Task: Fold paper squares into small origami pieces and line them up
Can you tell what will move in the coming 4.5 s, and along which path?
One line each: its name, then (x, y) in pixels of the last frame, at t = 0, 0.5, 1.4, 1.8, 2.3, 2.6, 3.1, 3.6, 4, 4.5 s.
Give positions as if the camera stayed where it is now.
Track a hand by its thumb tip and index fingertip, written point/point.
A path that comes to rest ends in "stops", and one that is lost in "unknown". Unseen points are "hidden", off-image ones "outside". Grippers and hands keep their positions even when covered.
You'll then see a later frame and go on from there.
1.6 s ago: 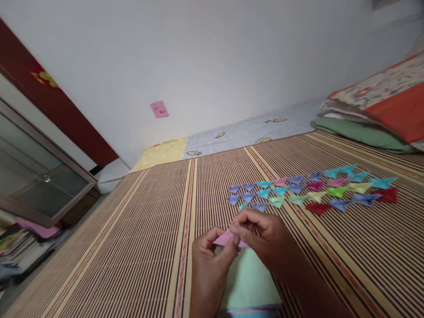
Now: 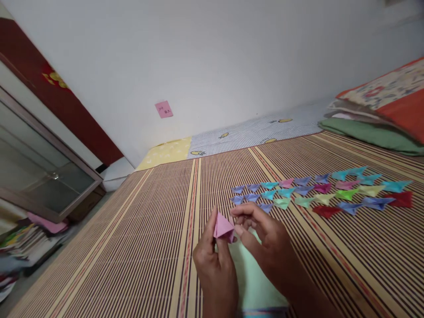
pink origami paper: (224, 228) (230, 231) (232, 232) (234, 234) (233, 239) (239, 244) (251, 253) (223, 242) stops
left hand: (222, 232)/(228, 222) (227, 229)/(226, 217) (225, 223)/(224, 225) (228, 223)/(225, 233) (226, 225)/(225, 233) (235, 227)/(228, 233) (253, 238)/(249, 252) (223, 227)/(218, 238) (225, 227)/(221, 240) (228, 228)/(223, 233)
right hand: (235, 225)/(231, 216) (237, 224)/(231, 224) (233, 221)/(231, 224) (233, 220)/(230, 222) (230, 225)/(234, 231) (236, 225)/(235, 224) (239, 230)/(242, 239) (235, 248)/(222, 250) (228, 244)/(226, 256) (229, 238)/(231, 252)

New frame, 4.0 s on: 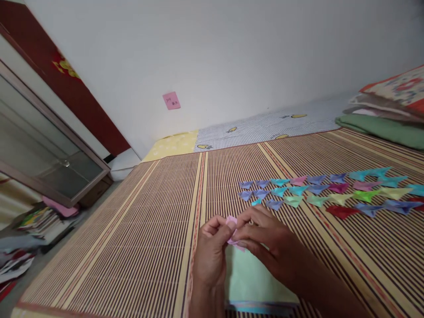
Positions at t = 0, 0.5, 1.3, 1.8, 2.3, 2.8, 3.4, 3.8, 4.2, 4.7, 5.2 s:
pink origami paper: (233, 232) (235, 234) (234, 234) (235, 240) (236, 237) (238, 237) (240, 240) (242, 237) (245, 235) (253, 246) (253, 237)
left hand: (236, 220)/(230, 232) (239, 221)/(233, 225) (235, 220)/(237, 225) (237, 224)/(236, 227) (235, 221)/(240, 227) (234, 218)/(243, 230) (239, 225)/(236, 227) (238, 224)/(235, 225) (244, 227)/(242, 229) (247, 235)/(253, 237) (250, 230)/(251, 239)
right hand: (238, 236)/(236, 249) (239, 231)/(241, 245) (241, 232)/(239, 244) (238, 233)/(241, 246) (244, 230)/(244, 236) (247, 228)/(247, 234) (241, 229)/(244, 236) (244, 223)/(245, 232) (245, 220)/(247, 229) (248, 223)/(250, 233) (248, 220)/(249, 227)

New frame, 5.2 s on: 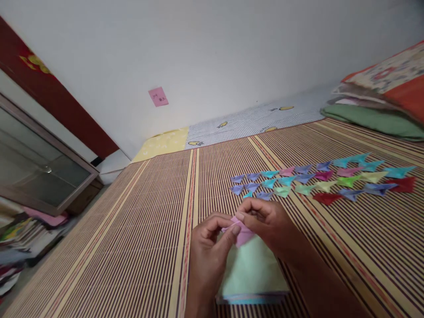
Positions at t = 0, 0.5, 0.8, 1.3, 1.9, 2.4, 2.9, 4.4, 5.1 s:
pink origami paper: (242, 231) (245, 234) (244, 233) (245, 236) (234, 225) (238, 226) (240, 224) (232, 212) (229, 211)
left hand: (240, 226)/(241, 234) (239, 220)/(234, 229) (237, 219)/(232, 228) (240, 220)/(243, 236) (230, 215)/(234, 228) (234, 218)/(239, 233) (239, 221)/(237, 234) (229, 217)/(233, 207) (231, 218)/(232, 210)
right hand: (237, 215)/(239, 222) (239, 215)/(242, 224) (237, 213)/(242, 225) (238, 216)/(243, 227) (233, 218)/(236, 227) (239, 217)/(247, 227) (236, 219)/(245, 229) (241, 209)/(240, 209) (237, 214)/(233, 216)

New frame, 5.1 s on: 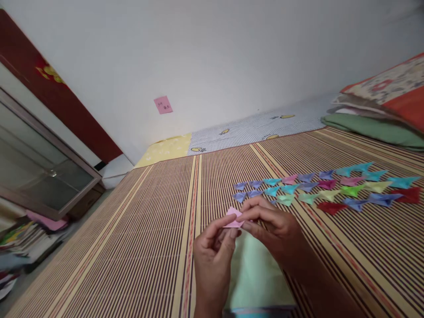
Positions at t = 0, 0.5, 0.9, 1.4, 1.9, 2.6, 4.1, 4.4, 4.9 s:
pink origami paper: (233, 219) (233, 220) (232, 219) (233, 220) (245, 228) (249, 232) (240, 227) (240, 226) (235, 224)
left hand: (235, 226)/(236, 218) (230, 224)/(233, 225) (229, 222)/(228, 213) (231, 222)/(231, 226) (237, 230)/(240, 236) (242, 226)/(244, 234) (234, 222)/(233, 228) (234, 222)/(232, 226) (228, 220)/(227, 225)
right hand: (242, 222)/(238, 224) (240, 218)/(243, 228) (240, 217)/(244, 228) (238, 218)/(245, 232) (242, 217)/(243, 221) (247, 221)/(248, 230) (244, 235)/(256, 245) (245, 230)/(254, 244) (244, 228)/(253, 241)

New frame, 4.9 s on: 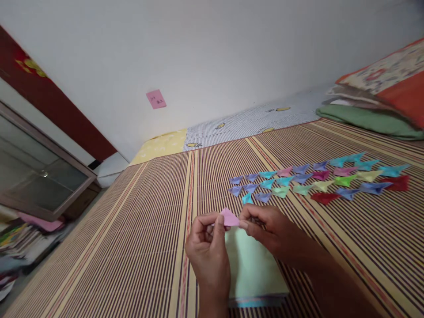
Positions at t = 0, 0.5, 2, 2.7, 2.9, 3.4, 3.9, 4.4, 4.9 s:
pink origami paper: (229, 218) (230, 216) (230, 221) (232, 220) (233, 221) (230, 222) (231, 224) (239, 223) (235, 223)
left hand: (223, 215)/(221, 219) (230, 217)/(233, 221) (237, 218)/(236, 226) (229, 215)/(238, 220) (228, 215)/(237, 221) (235, 218)/(237, 225) (229, 224)/(238, 217) (237, 219)/(242, 219) (241, 218)/(247, 224)
right hand: (238, 221)/(248, 234) (239, 215)/(248, 229) (236, 213)/(232, 215) (237, 209)/(234, 214) (235, 210)/(231, 214) (234, 211)/(231, 217) (231, 211)/(228, 214) (240, 211)/(241, 217) (240, 212)/(243, 222)

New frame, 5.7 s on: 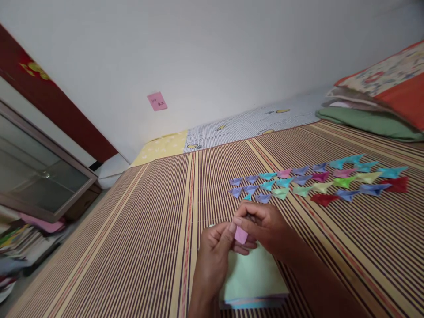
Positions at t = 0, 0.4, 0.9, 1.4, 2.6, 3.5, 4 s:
pink origami paper: (240, 234) (230, 224) (224, 223) (223, 224) (223, 217) stops
left hand: (239, 221)/(253, 236) (228, 215)/(240, 225) (223, 214)/(230, 226) (217, 212)/(231, 215) (223, 219)/(222, 217) (221, 218)/(220, 221) (222, 216)/(215, 218)
right hand: (234, 219)/(239, 230) (235, 217)/(239, 222) (237, 224)/(230, 225) (229, 225)/(229, 228) (231, 215)/(232, 223) (225, 216)/(229, 225) (224, 213)/(227, 218)

